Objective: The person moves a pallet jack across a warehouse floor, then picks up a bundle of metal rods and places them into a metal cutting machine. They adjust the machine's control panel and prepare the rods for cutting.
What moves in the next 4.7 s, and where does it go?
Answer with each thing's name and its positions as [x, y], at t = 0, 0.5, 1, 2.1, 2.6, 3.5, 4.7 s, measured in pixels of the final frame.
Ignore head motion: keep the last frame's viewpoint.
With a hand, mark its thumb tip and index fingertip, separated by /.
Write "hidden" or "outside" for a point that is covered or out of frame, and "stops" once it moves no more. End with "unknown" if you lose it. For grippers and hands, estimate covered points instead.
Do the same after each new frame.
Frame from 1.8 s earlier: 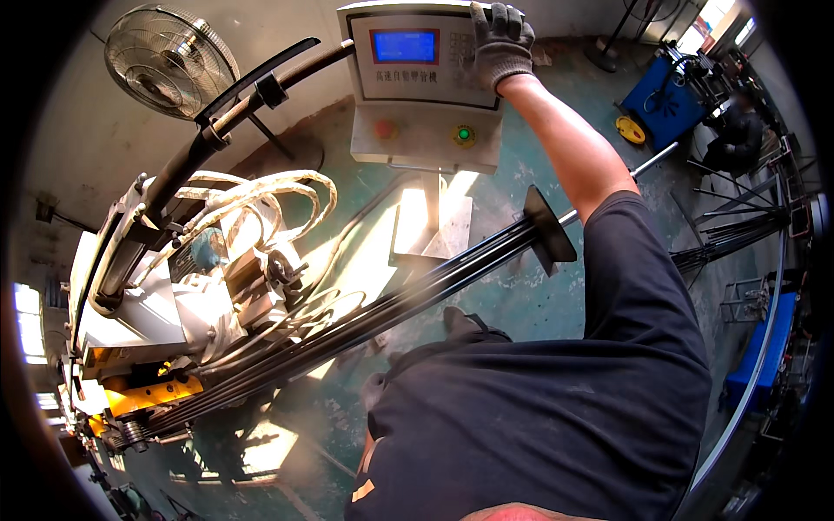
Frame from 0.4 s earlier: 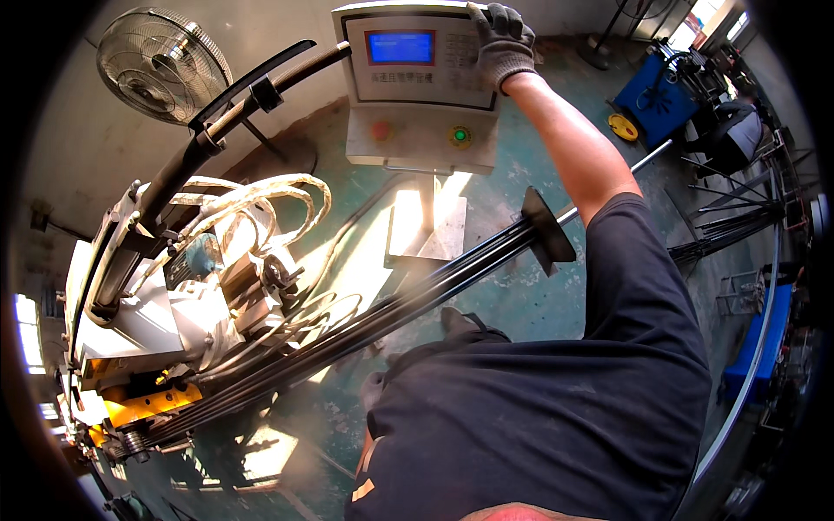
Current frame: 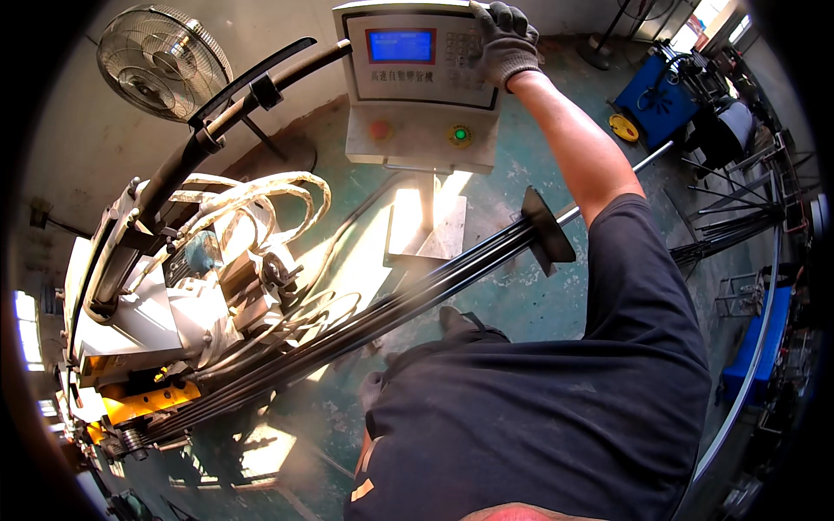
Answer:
right hand: [484, 46]/[479, 6] [458, 45]/[475, 1] [485, 43]/[475, 7] [497, 38]/[476, 5] [497, 36]/[479, 4] [489, 39]/[481, 6] [479, 50]/[476, 7]

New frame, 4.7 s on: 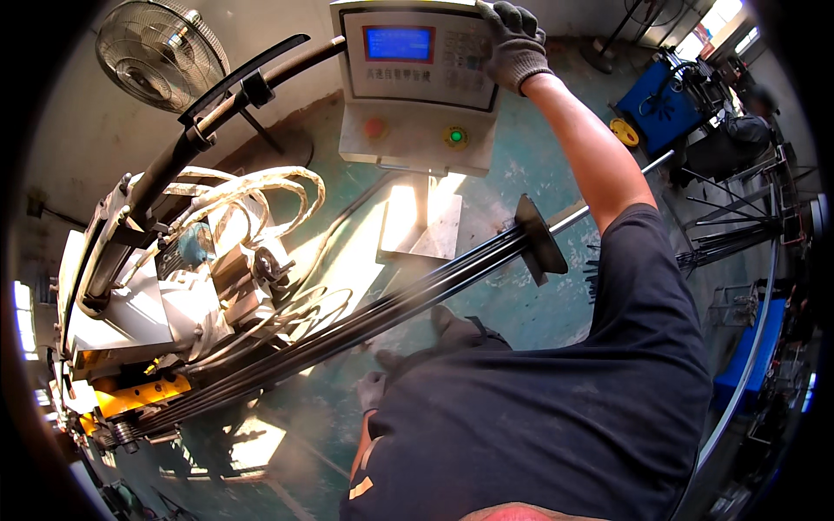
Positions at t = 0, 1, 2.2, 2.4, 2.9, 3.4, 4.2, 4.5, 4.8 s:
bundle of long metal rods: [339, 337] [339, 337] [339, 337] [339, 337] [339, 337] [339, 337] [159, 407] [154, 408] [165, 377]
left hand: [386, 375]/[383, 375] [393, 439]/[395, 439] [271, 481]/[274, 479] [259, 484]/[264, 481] [201, 470]/[205, 468] [144, 447]/[148, 445] [125, 405]/[131, 404] [123, 396]/[128, 396] [118, 385]/[126, 385]
right hand: [481, 48]/[481, 5] [417, 358]/[407, 340] [318, 372]/[324, 360] [319, 375]/[327, 366] [198, 412]/[198, 401] [263, 420]/[273, 414] [242, 442]/[247, 445] [235, 462]/[244, 463] [218, 448]/[229, 448]

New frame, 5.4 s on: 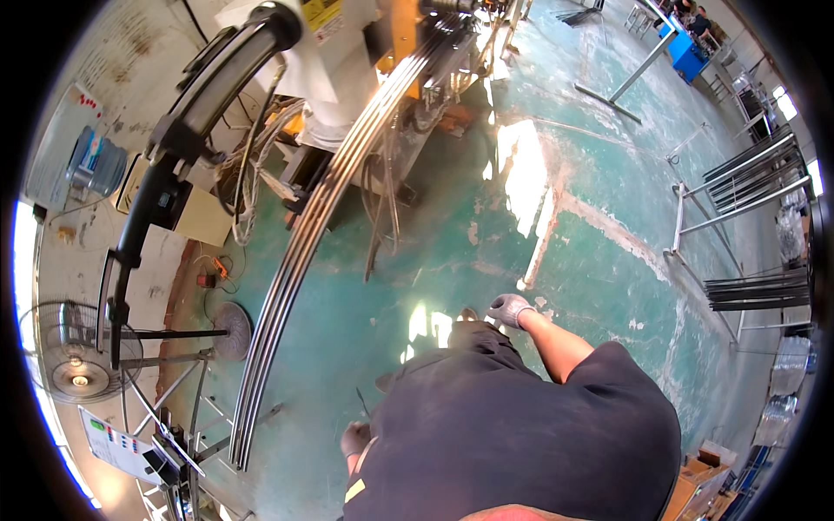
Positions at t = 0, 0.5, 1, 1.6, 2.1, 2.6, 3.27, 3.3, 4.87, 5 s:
bundle of long metal rods: [341, 167] [341, 167] [341, 167] [341, 167] [341, 167] [341, 167] [384, 85] [381, 90] [388, 73] [384, 77]
left hand: [365, 420]/[364, 423] [371, 316]/[373, 321] [391, 246]/[391, 250] [430, 272]/[430, 272] [445, 292]/[445, 291] [442, 279]/[443, 279] [438, 279]/[440, 285] [436, 280]/[437, 285] outside/[164, 4] outside
right hand: [492, 308]/[497, 301] [500, 237]/[503, 230] [559, 269]/[566, 277] [542, 143]/[544, 144] [536, 163]/[537, 162] [508, 149]/[506, 147] [434, 25]/[422, 38] [428, 24]/[418, 35] [417, 20]/[414, 22] [406, 27]/[405, 28]

